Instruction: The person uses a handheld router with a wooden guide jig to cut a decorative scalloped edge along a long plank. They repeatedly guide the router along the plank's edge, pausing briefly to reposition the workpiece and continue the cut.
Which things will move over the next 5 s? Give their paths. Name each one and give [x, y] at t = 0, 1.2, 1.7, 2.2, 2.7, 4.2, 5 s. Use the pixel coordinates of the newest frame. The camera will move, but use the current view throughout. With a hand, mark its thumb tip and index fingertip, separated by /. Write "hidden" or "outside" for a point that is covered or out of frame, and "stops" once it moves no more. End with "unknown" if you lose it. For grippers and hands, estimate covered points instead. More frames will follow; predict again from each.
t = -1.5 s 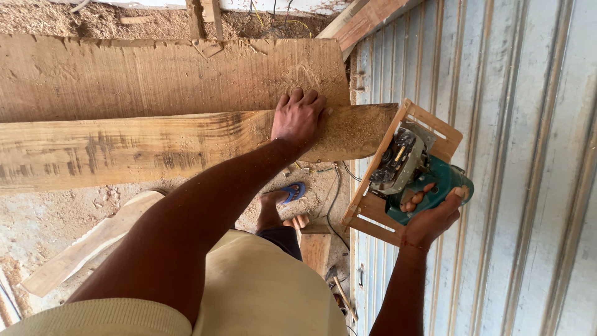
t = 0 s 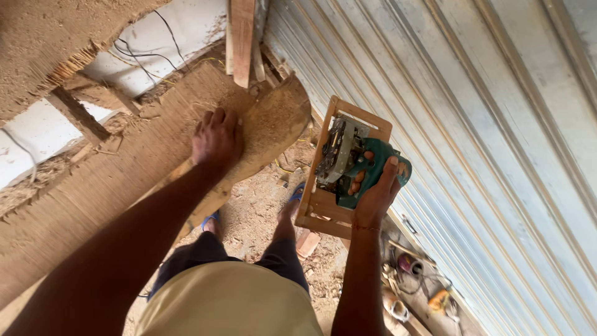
teal power cutter with wooden guide jig: [350, 166] [316, 164] [321, 155] [327, 149] [332, 138] [353, 146] [332, 147]
long wooden plank with curved, scalloped edge: [219, 179] [232, 191] [234, 191] [237, 191] [233, 192] [181, 185] [181, 191]
left hand: [239, 119]/[233, 121] [248, 131]/[245, 120] [249, 133]/[247, 122] [250, 133]/[248, 127] [249, 132]/[247, 126] [234, 117]/[228, 123] [242, 118]/[238, 118]
right hand: [396, 160]/[367, 156] [366, 170]/[338, 173] [371, 162]/[344, 168] [375, 150]/[349, 158] [380, 132]/[352, 145] [391, 129]/[365, 141] [376, 136]/[351, 150]

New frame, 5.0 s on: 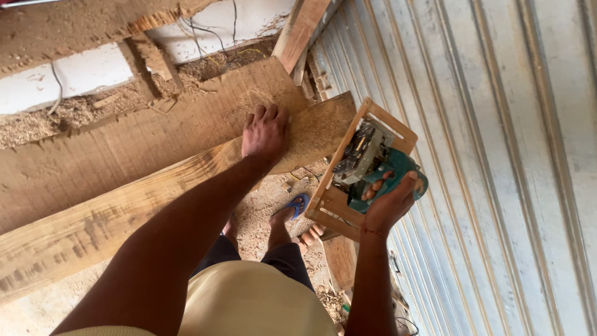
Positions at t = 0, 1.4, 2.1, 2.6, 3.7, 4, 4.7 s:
teal power cutter with wooden guide jig: [368, 170] [386, 137] [410, 151] [399, 159] [381, 150] [383, 144] [390, 97]
left hand: [289, 118]/[283, 116] [288, 125]/[283, 123] [270, 120]/[262, 121] [275, 117]/[266, 120] [288, 119]/[281, 118] [289, 121]/[281, 120] [284, 122]/[276, 118]
right hand: [416, 173]/[385, 178] [429, 132]/[402, 143] [439, 143]/[417, 140] [437, 155]/[409, 163] [431, 147]/[402, 158] [433, 140]/[405, 153] [438, 78]/[405, 92]

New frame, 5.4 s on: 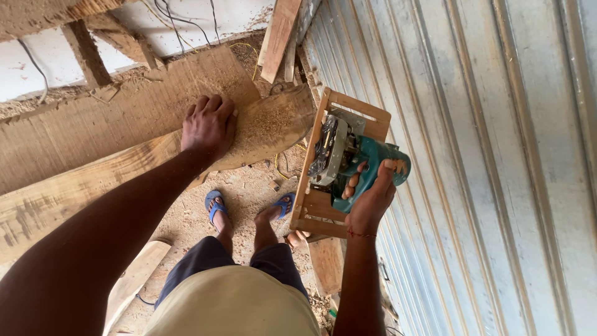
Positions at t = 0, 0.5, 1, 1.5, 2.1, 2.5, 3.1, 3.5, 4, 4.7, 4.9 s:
teal power cutter with wooden guide jig: [347, 163] [325, 166] [319, 163] [337, 133] [365, 179] [379, 190] [317, 202] [300, 202] [291, 200] [290, 192] [287, 189]
long wooden plank with curved, scalloped edge: [160, 152] [159, 158] [160, 161] [157, 159] [135, 167] [173, 159] [185, 177] [194, 182] [198, 186] stops
left hand: [235, 111]/[230, 109] [241, 111]/[237, 110] [247, 116]/[244, 113] [244, 116]/[243, 115] [228, 141]/[203, 96] [197, 185]/[177, 122] [229, 134]/[239, 106] [232, 138]/[243, 113] [233, 139]/[243, 117] stops
right hand: [391, 161]/[362, 169] [377, 173]/[347, 176] [371, 166]/[341, 171] [392, 125]/[362, 132] [412, 170]/[381, 166] [421, 184]/[393, 178] [371, 216]/[346, 200] [346, 225]/[326, 205] [334, 224]/[314, 207] [333, 217]/[317, 205] [331, 215]/[311, 208]

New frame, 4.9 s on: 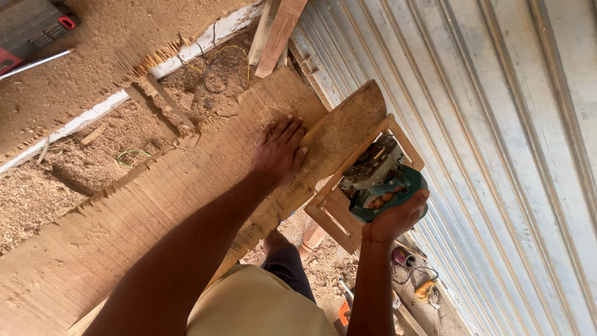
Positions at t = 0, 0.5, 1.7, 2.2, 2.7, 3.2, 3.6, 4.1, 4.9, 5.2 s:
teal power cutter with wooden guide jig: [376, 180] [376, 179] [380, 173] [384, 170] [388, 168] [390, 164] [392, 161] [392, 160] [397, 155] [398, 156]
right hand: [430, 192]/[401, 190] [426, 192]/[399, 191] [434, 185]/[407, 185] [438, 181]/[412, 182] [442, 177]/[414, 179] [445, 172]/[415, 176] [447, 167]/[417, 173] [448, 165]/[419, 170] [453, 157]/[422, 164] [453, 160]/[423, 166]

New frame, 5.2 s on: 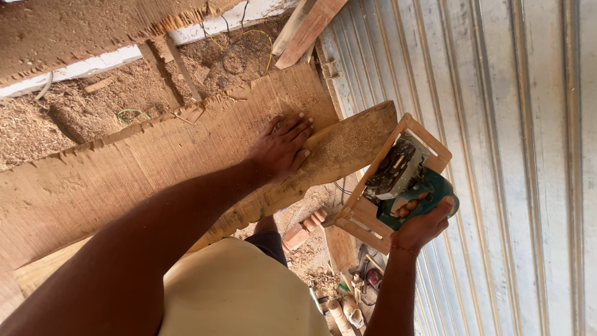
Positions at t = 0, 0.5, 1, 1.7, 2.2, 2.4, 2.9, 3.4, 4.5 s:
teal power cutter with wooden guide jig: [399, 181] [403, 180] [408, 177] [410, 175] [413, 170] [416, 168] [419, 164] [424, 156] [426, 204]
long wooden plank with curved, scalloped edge: [271, 196] [270, 196] [270, 195] [268, 195] [268, 195] [267, 195] [266, 194] [266, 194] [276, 177]
left hand: [308, 151]/[310, 128] [308, 151]/[309, 127] [306, 152]/[308, 127] [305, 152]/[308, 128] [304, 152]/[308, 127] [304, 152]/[308, 126] [303, 151]/[307, 126] [302, 150]/[306, 123] [307, 115]/[300, 107]
right hand: [453, 199]/[421, 198] [455, 198]/[424, 198] [459, 194]/[426, 194] [460, 189]/[430, 192] [462, 185]/[431, 189] [464, 182]/[434, 186] [467, 175]/[436, 181] [469, 162]/[441, 169] [459, 206]/[433, 195]

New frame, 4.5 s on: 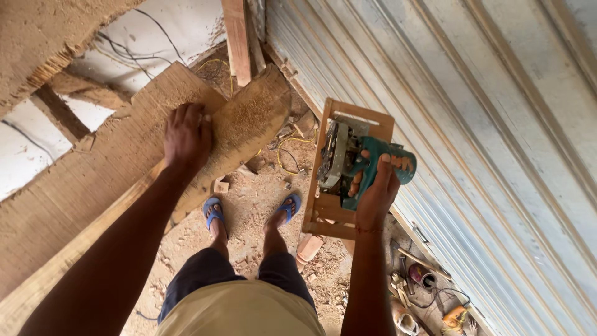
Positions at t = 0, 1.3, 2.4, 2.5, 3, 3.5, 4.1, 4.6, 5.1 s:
teal power cutter with wooden guide jig: [354, 166] [286, 172] [283, 163] [286, 161] [300, 150] [313, 133] [347, 138] [320, 162] [294, 167]
long wooden plank with curved, scalloped edge: [198, 183] [214, 195] [220, 197] [219, 198] [220, 197] [217, 192] [195, 187] [166, 177] [177, 176]
left hand: [205, 113]/[202, 108] [232, 126]/[228, 121] [235, 129]/[233, 125] [234, 129]/[232, 124] [235, 129]/[233, 127] [232, 129]/[229, 122] [212, 119]/[206, 126] [218, 117]/[213, 123] [227, 118]/[223, 122]
right hand: [389, 157]/[364, 154] [335, 180]/[310, 180] [328, 171]/[310, 173] [331, 169]/[312, 171] [348, 153]/[326, 157] [358, 129]/[335, 142] [386, 129]/[357, 130] [369, 160]/[341, 153] [338, 173]/[312, 166]

